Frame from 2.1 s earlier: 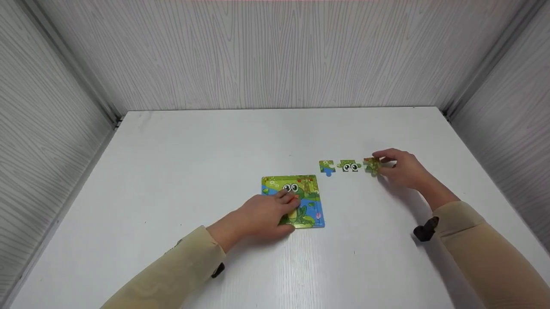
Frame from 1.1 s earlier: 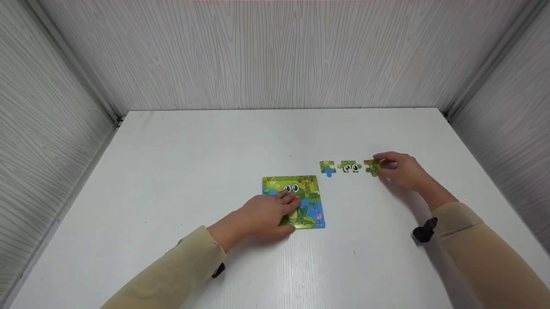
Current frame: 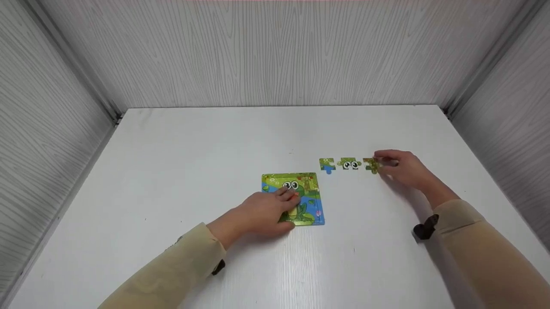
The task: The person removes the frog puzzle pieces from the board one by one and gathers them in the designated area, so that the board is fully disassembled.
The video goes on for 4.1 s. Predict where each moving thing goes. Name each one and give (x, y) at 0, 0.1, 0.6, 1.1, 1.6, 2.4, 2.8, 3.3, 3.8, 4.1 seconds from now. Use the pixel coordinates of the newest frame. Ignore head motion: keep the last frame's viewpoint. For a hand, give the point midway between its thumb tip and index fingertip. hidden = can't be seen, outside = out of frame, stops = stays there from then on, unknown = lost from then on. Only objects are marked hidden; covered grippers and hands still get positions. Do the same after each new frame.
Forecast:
left hand: (294, 206) (294, 206) (295, 205) (282, 205) (267, 216) unknown
right hand: (372, 158) (373, 157) (372, 153) (333, 155) (290, 175) (277, 187) (276, 191) stops

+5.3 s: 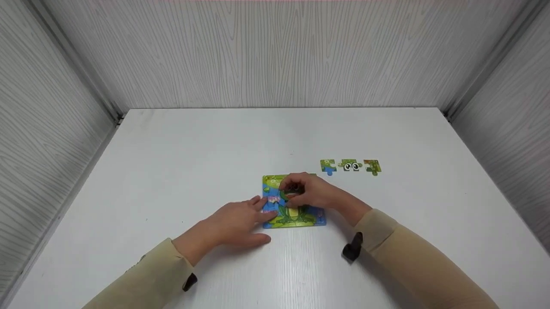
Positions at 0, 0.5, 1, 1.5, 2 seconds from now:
blue puzzle piece with pink flower: (275, 199) (274, 199) (275, 198) (275, 193) (277, 181)
right hand: (279, 193) (279, 193) (279, 189) (279, 186) (283, 175)

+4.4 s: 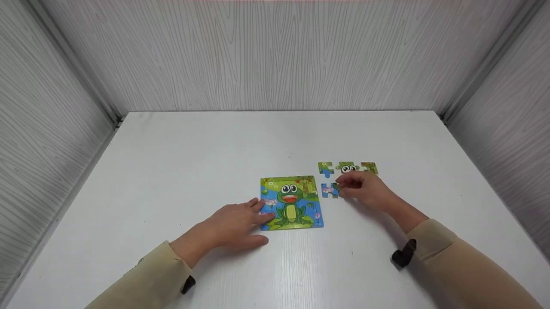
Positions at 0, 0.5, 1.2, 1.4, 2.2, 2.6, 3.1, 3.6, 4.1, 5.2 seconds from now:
left hand: (268, 223) (268, 223) (268, 223) (268, 224) (269, 223) (268, 223) (279, 224) (281, 226) unknown
right hand: (334, 183) (335, 185) (337, 181) (334, 179) (291, 189) (287, 194) (286, 193) (287, 193) (286, 194) (289, 191)

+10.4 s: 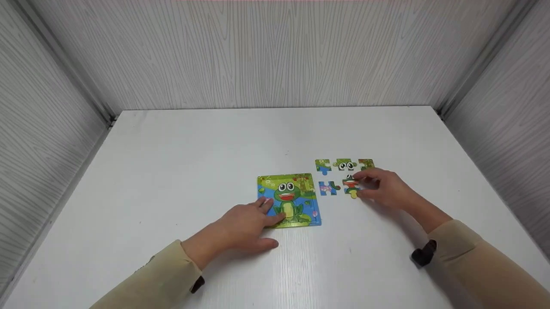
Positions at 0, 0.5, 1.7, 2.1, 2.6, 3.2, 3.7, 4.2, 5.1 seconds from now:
right hand: (352, 182) (352, 182) (315, 178) (298, 188) (294, 193) stops

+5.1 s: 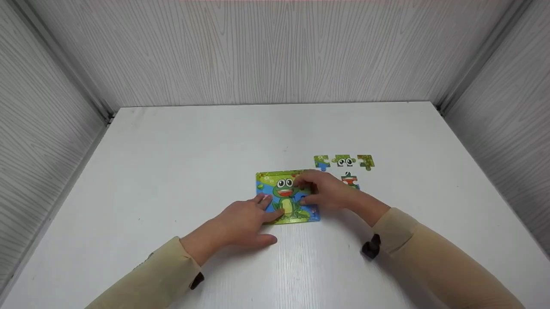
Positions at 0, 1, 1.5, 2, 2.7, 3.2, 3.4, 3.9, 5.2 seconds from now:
blue and green edge puzzle piece: (303, 194) (304, 189) (319, 179) (339, 173) (363, 173) (371, 179) stops
right hand: (292, 191) (297, 183) (315, 173) (336, 168) (360, 168) (367, 173) stops

